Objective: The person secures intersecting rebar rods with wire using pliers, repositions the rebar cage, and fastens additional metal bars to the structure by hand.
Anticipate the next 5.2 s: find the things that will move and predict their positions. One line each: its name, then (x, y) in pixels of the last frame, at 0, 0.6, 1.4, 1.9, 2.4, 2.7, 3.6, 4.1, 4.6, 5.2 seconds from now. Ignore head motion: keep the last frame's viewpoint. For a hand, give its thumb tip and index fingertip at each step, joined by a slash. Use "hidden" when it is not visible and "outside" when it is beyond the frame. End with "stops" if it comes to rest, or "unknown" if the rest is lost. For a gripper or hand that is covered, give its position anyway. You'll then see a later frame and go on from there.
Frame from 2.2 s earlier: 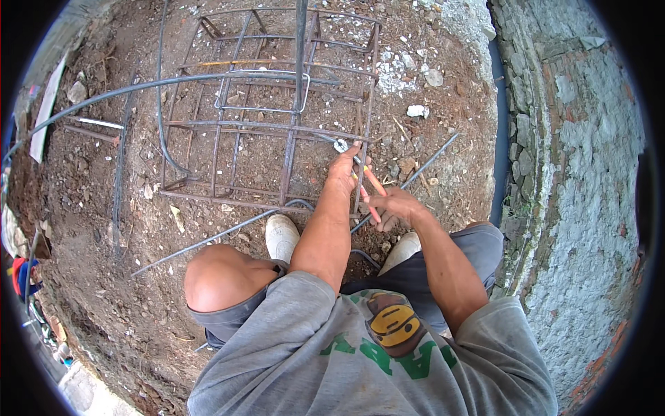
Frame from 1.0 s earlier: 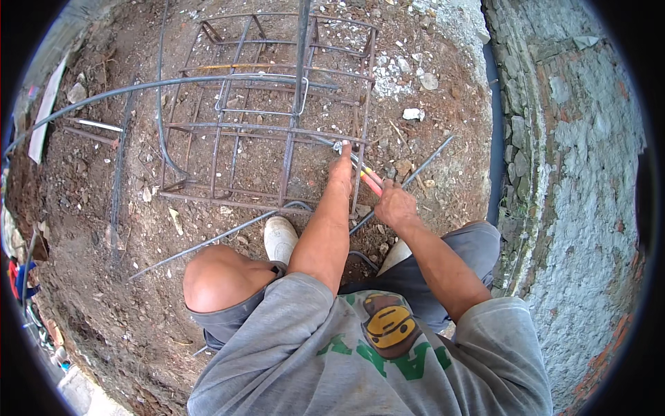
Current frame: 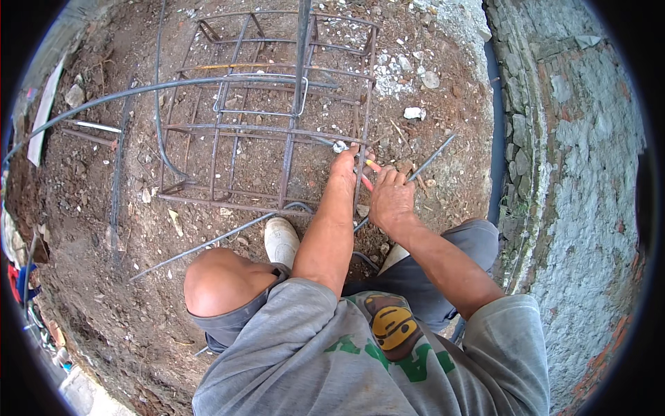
pliers with orange-red handles: (364, 168) (361, 176) (363, 168) (364, 168) (360, 173) (360, 172) (357, 182) (372, 193) (397, 215) (357, 150)
left hand: (356, 143)/(362, 144) (343, 142)/(359, 148) (347, 140)/(358, 145) (344, 141)/(360, 147) (339, 144)/(355, 153) (332, 143)/(354, 151) (331, 147)/(345, 154) (337, 152)/(363, 163) (345, 148)/(358, 152) (341, 159)/(345, 158)
right hand: (379, 198)/(391, 174) (362, 197)/(359, 196) (380, 198)/(389, 181) (386, 200)/(392, 182) (376, 210)/(386, 189) (375, 209)/(385, 188) (370, 201)/(368, 183) (371, 213)/(367, 211) (406, 240)/(404, 243) (360, 169)/(379, 155)

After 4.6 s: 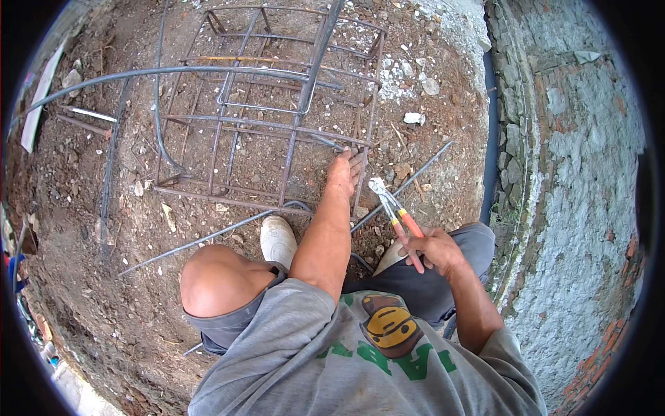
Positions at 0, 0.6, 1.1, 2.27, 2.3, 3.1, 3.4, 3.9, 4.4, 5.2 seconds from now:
pliers with orange-red handles: (397, 216) (360, 151) (358, 155) (345, 146) (345, 144) (348, 146) (343, 151) (355, 161) (346, 172) (353, 156)
right hand: (405, 242)/(403, 245) (363, 170)/(381, 157) (358, 173)/(379, 170) (360, 161)/(368, 158) (358, 161)/(367, 158) (360, 153)/(372, 162) (355, 156)/(368, 164) (364, 173)/(374, 181) (347, 183)/(348, 186) (367, 180)/(374, 187)

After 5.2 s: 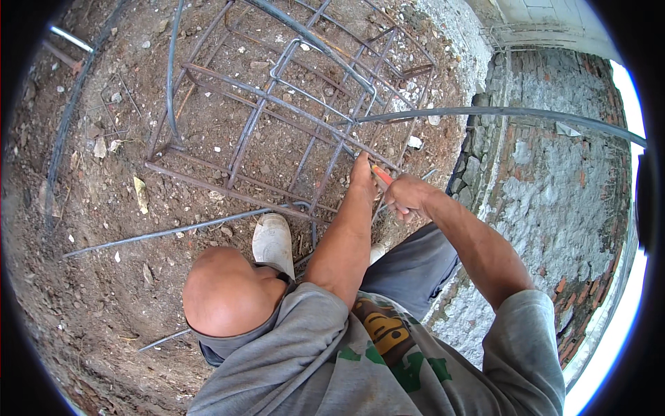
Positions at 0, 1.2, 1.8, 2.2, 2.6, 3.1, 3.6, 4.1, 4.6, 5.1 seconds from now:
pliers with orange-red handles: (380, 175) (379, 178) (379, 176) (383, 173) (384, 185) (379, 176) (377, 183) (376, 187) (372, 188) (364, 193)
left hand: (363, 147)/(375, 157) (368, 157)/(374, 162) (369, 152)/(375, 158) (365, 149)/(372, 154) (365, 150)/(371, 154) (366, 147)/(372, 153) (371, 153)/(373, 160) (359, 151)/(367, 156) (353, 147)/(358, 154) (337, 151)/(346, 154)
right hand: (391, 202)/(392, 208) (385, 199)/(389, 206) (385, 203)/(397, 189) (389, 195)/(394, 201) (383, 194)/(392, 201) (388, 191)/(399, 183) (377, 201)/(391, 199) (381, 192)/(376, 203) (372, 197)/(366, 200) (366, 218)/(357, 205)

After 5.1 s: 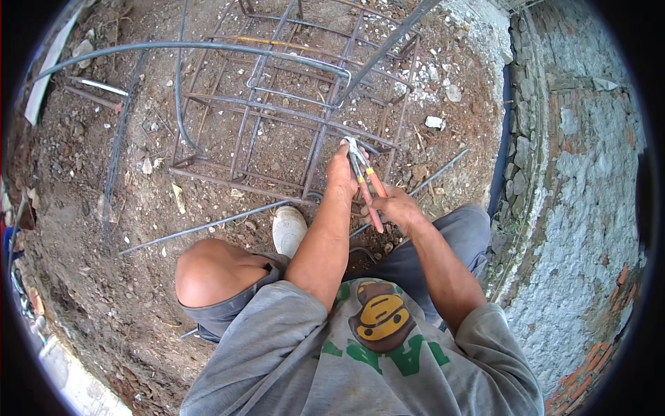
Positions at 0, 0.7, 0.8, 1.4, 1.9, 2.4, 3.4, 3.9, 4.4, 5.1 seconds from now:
pliers with orange-red handles: (364, 176) (356, 172) (358, 171) (367, 180) (406, 162) (396, 168) stops
left hand: (344, 142)/(354, 144) (355, 145)/(361, 148) (360, 144)/(364, 147) (363, 137)/(357, 146) (394, 148)/(388, 160) (437, 166)/(428, 178) (411, 180)/(411, 174) (392, 164)/(390, 153) (344, 152)/(332, 137) (206, 222)/(207, 223)
right hand: (372, 202)/(366, 191) (391, 219)/(388, 195) (394, 220)/(391, 194) (394, 223)/(388, 190) (418, 186)/(429, 163) (443, 173)/(442, 166) (436, 170)/(433, 169) (432, 176)/(428, 176) (439, 147)/(440, 138) (429, 169)/(430, 164)

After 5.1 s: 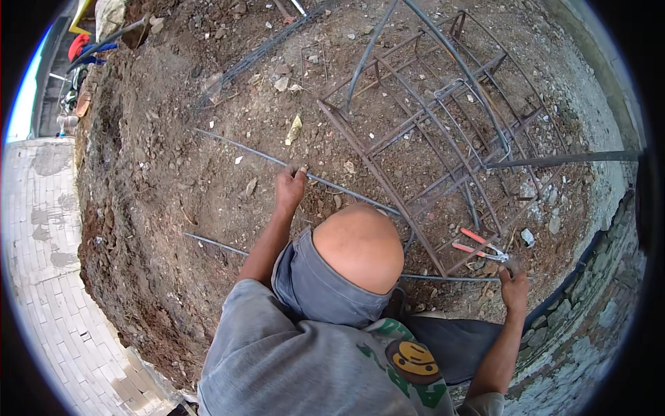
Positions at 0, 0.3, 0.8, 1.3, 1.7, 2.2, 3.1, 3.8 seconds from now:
bundle of thin tie wires: (260, 52) (260, 52) (260, 52) (260, 52) (275, 49) (288, 40) (301, 42) (301, 42)
left hand: (303, 167)/(302, 169) (308, 125)/(305, 127) (268, 109)/(261, 107) (255, 63)/(244, 55) (268, 58)/(261, 51) (268, 82)/(268, 82) (188, 28)/(207, 6) (534, 236)/(526, 213)
right hand: (504, 270)/(506, 266) (499, 258)/(499, 256) (338, 129)/(348, 93) (343, 140)/(358, 143) (345, 147)/(358, 148) (341, 142)/(355, 144) (357, 115)/(363, 95) unknown

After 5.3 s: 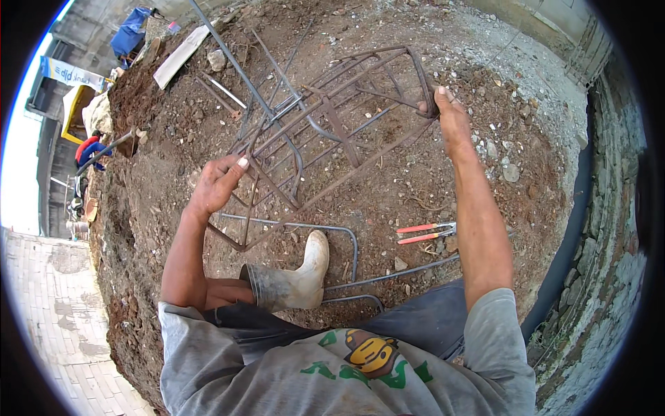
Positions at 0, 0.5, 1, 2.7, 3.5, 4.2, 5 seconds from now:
rusty rebar cage: (322, 135) (279, 117) (268, 99) (277, 92) stops
long rebar rod with a bent end: (286, 81) (226, 110) (248, 85) (272, 89) (281, 92) (278, 85) (269, 85)
long gray rebar rod with a bent end: (234, 62) (231, 76) (245, 52) (228, 40) stops
single strand of tie wire: (462, 88) (398, 89) (405, 41) (393, 57) (359, 139) hidden hidden
left hand: (244, 164)/(246, 174) (178, 114)/(177, 141) (198, 151)/(212, 150) (282, 80)/(292, 86) (286, 75)/(293, 78) (288, 78)/(299, 77) (289, 71)/(298, 76)
right hand: (436, 87)/(423, 89) (376, 78)/(363, 95) (388, 55)/(373, 70) (341, 91)/(347, 94) (378, 100)/(381, 102) (320, 53)/(319, 54) (275, 71)/(275, 63)

